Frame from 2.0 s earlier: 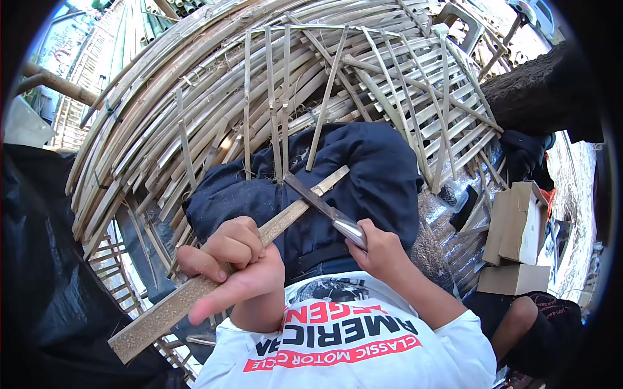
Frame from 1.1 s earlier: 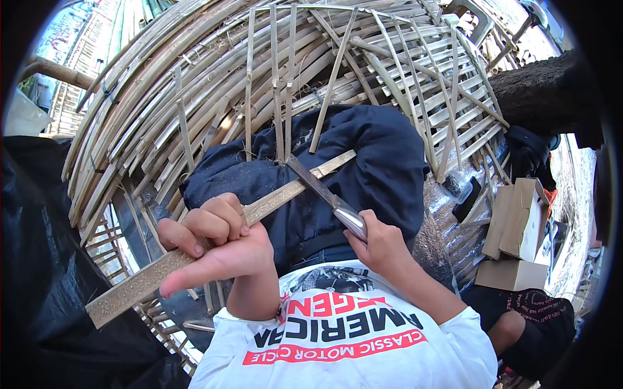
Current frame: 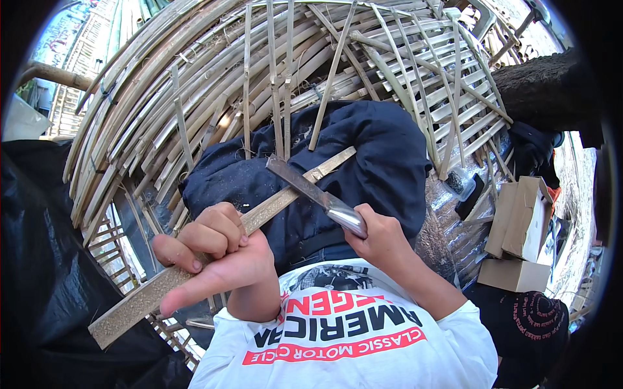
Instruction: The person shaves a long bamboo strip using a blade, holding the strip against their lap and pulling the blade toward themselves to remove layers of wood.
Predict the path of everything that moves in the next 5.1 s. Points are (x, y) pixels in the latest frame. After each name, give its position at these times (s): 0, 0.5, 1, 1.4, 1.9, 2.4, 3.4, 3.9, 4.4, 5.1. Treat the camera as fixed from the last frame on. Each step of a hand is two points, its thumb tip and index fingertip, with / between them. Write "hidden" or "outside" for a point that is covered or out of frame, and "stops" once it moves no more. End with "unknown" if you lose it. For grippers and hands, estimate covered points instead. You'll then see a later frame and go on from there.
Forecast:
flat bamboo strip: (256, 218) (262, 219) (249, 222) (269, 233) (263, 221) (270, 217) (279, 214) (278, 209) (286, 215) (286, 205)
knife with metal handle: (321, 198) (333, 193) (330, 197) (345, 202) (328, 225) (339, 190) (343, 191) (342, 187) (346, 199) (330, 203)
left hand: (169, 320)/(189, 252) (165, 324)/(189, 256) (153, 319)/(181, 260) (157, 367)/(187, 290) (147, 339)/(184, 265) (162, 331)/(189, 260) (177, 335)/(223, 282) (168, 303)/(220, 271) (195, 317)/(240, 275) (203, 299)/(235, 278)
right hand: (346, 236)/(356, 219) (356, 222)/(365, 208) (358, 225)/(364, 214) (368, 241)/(375, 229) (356, 249)/(364, 231) (370, 219)/(376, 206) (374, 216)/(378, 206) (378, 209)/(382, 200) (376, 226)/(378, 216) (362, 246)/(364, 234)

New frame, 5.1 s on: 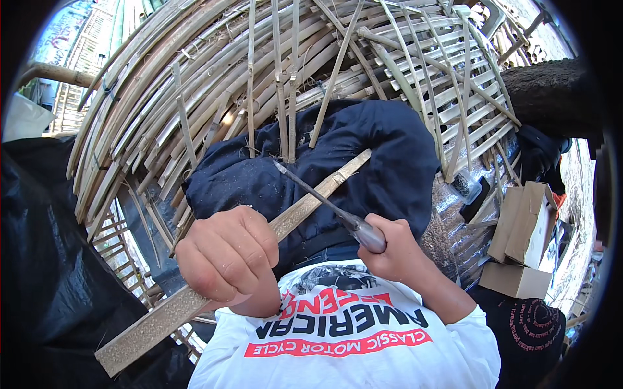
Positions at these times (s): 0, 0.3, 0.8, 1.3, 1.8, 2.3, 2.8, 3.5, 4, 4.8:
flat bamboo strip: (284, 223) (276, 217) (267, 217) (263, 216) (264, 217) (262, 222) (258, 214) (246, 214) (254, 220) (268, 224)
knife with metal handle: (333, 208) (345, 192) (344, 205) (343, 192) (335, 189) (338, 189) (331, 205) (328, 191) (336, 191) (336, 211)
left hand: (203, 320)/(235, 293) (171, 314)/(223, 284) (162, 311)/(214, 276) (156, 305)/(209, 273) (156, 301)/(209, 273) (164, 330)/(207, 276) (145, 313)/(197, 265) (142, 270)/(192, 255) (155, 281)/(201, 268) (176, 300)/(213, 285)
right hand: (364, 253)/(367, 241) (375, 217)/(378, 209) (367, 242)/(372, 233) (373, 219)/(375, 209) (373, 216)/(376, 205) (361, 228)/(367, 218) (349, 239)/(361, 227) (351, 219)/(368, 200) (360, 224)/(360, 214) (358, 245)/(370, 241)

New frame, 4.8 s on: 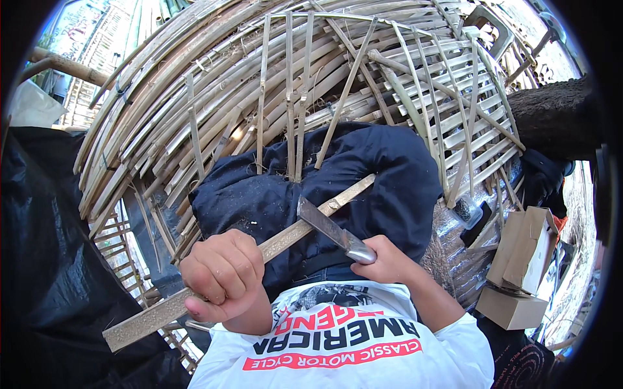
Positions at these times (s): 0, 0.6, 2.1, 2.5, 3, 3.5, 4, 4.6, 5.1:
flat bamboo strip: (272, 247) (303, 273) (297, 269) (283, 268) (280, 272) (280, 280) stops
knife with metal handle: (337, 233) (352, 240) (346, 243) (342, 238) (348, 232) (345, 232) (351, 224) (342, 231) (351, 231)
left hand: (183, 310)/(216, 298) (261, 370)/(266, 341) (246, 360)/(250, 339) (220, 343)/(239, 327) (225, 337)/(245, 326) (215, 338)/(248, 329) (219, 336)/(246, 328) (202, 338)/(251, 334) (230, 349)/(249, 331)
right hand: (356, 268)/(368, 264) (358, 283)/(377, 282) (364, 263)/(373, 244) (368, 246)/(375, 237) (376, 236)/(381, 229) (370, 231)/(376, 226) (370, 252)/(374, 241) (367, 226)/(374, 224) (373, 248)/(377, 235)

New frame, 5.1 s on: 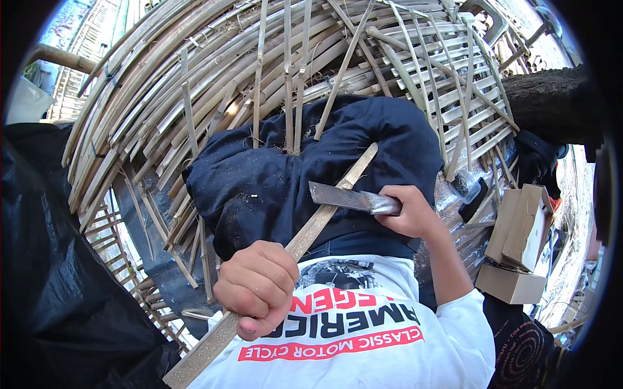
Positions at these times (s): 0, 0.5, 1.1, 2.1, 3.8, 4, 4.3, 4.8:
flat bamboo strip: (299, 244) (306, 248) (308, 250) (325, 266) (308, 247) (318, 246) (312, 244) (313, 257)
knife with metal handle: (356, 200) (353, 208) (358, 208) (344, 250) (351, 205) (353, 211) (348, 211) (353, 213)
left hand: (245, 329)/(262, 308) (251, 329)/(273, 315) (267, 332)/(275, 317) (308, 353)/(299, 331) (262, 325)/(271, 312) (282, 336)/(280, 318) (273, 328)/(276, 313) (287, 333)/(287, 320)
right hand: (380, 217)/(383, 205) (375, 212)/(380, 205) (382, 215)/(388, 210) (384, 256)/(387, 245) (384, 232)/(392, 218) (378, 242)/(382, 228) (372, 237)/(376, 228) (370, 231)/(376, 225)

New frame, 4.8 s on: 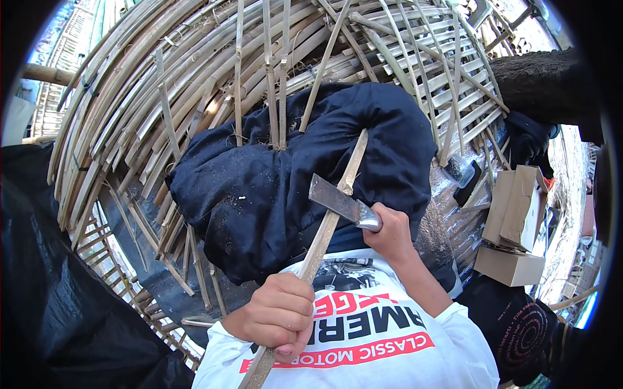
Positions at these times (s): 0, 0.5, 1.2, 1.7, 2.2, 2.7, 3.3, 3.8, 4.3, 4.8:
flat bamboo strip: (311, 262) (291, 255) (301, 257) (292, 256) (278, 253) (266, 246) (303, 261) (315, 267) (319, 270) (312, 271)
knife with metal handle: (347, 206) (343, 203) (354, 214) (340, 219) (336, 207) (330, 204) (330, 221) (347, 211) (356, 211) (352, 213)
left hand: (293, 347)/(290, 329) (260, 340)/(267, 322) (279, 341)/(271, 328) (249, 336)/(263, 326) (234, 320)/(250, 315) (212, 307)/(234, 305) (269, 348)/(282, 332) (307, 347)/(301, 334) (318, 341)/(309, 330) (307, 340)/(302, 329)
right hand: (366, 224)/(372, 217) (357, 248)/(365, 240) (369, 254)/(378, 243) (348, 237)/(350, 232) (346, 227)/(350, 223) (339, 228)/(346, 220) (339, 256)/(359, 243) (355, 255)/(373, 246) (365, 234)/(386, 224) (362, 235)/(386, 225)

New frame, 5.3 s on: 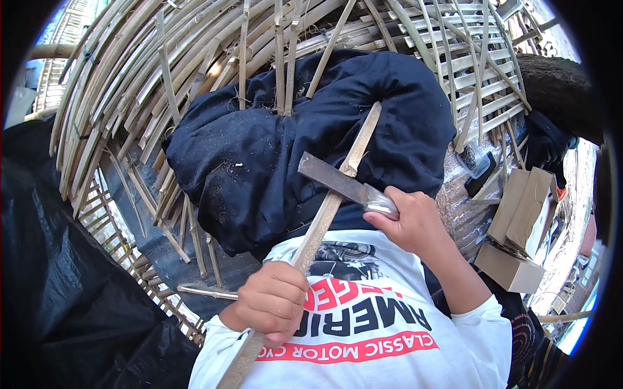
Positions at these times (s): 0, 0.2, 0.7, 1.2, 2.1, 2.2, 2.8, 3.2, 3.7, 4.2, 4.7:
flat bamboo strip: (309, 249) (314, 251) (281, 245) (250, 230) (98, 305) (111, 296) (123, 308) (130, 292) (129, 279) (131, 288) (130, 298)
knife with metal handle: (350, 189) (355, 189) (344, 192) (335, 176) (155, 239) (173, 241) (188, 239) (185, 231) (180, 226) (170, 237) (191, 228)
left hand: (292, 344)/(294, 322) (296, 342)/(295, 322) (228, 329)/(254, 315) (159, 310)/(206, 304) (76, 369)/(96, 344) (82, 344)/(105, 321) (111, 309)/(134, 291) (116, 286)/(139, 276) (114, 270)/(137, 265) (116, 284)/(139, 273) (114, 294)/(137, 284)
right hand: (363, 217)/(391, 213) (369, 211)/(397, 204) (363, 226)/(387, 208) (350, 210)/(372, 185) (173, 251)/(185, 232) (192, 252)/(198, 233) (208, 248)/(210, 235) (203, 241)/(209, 230) (200, 234)/(206, 222) (192, 248)/(196, 235) (210, 234)/(218, 224)

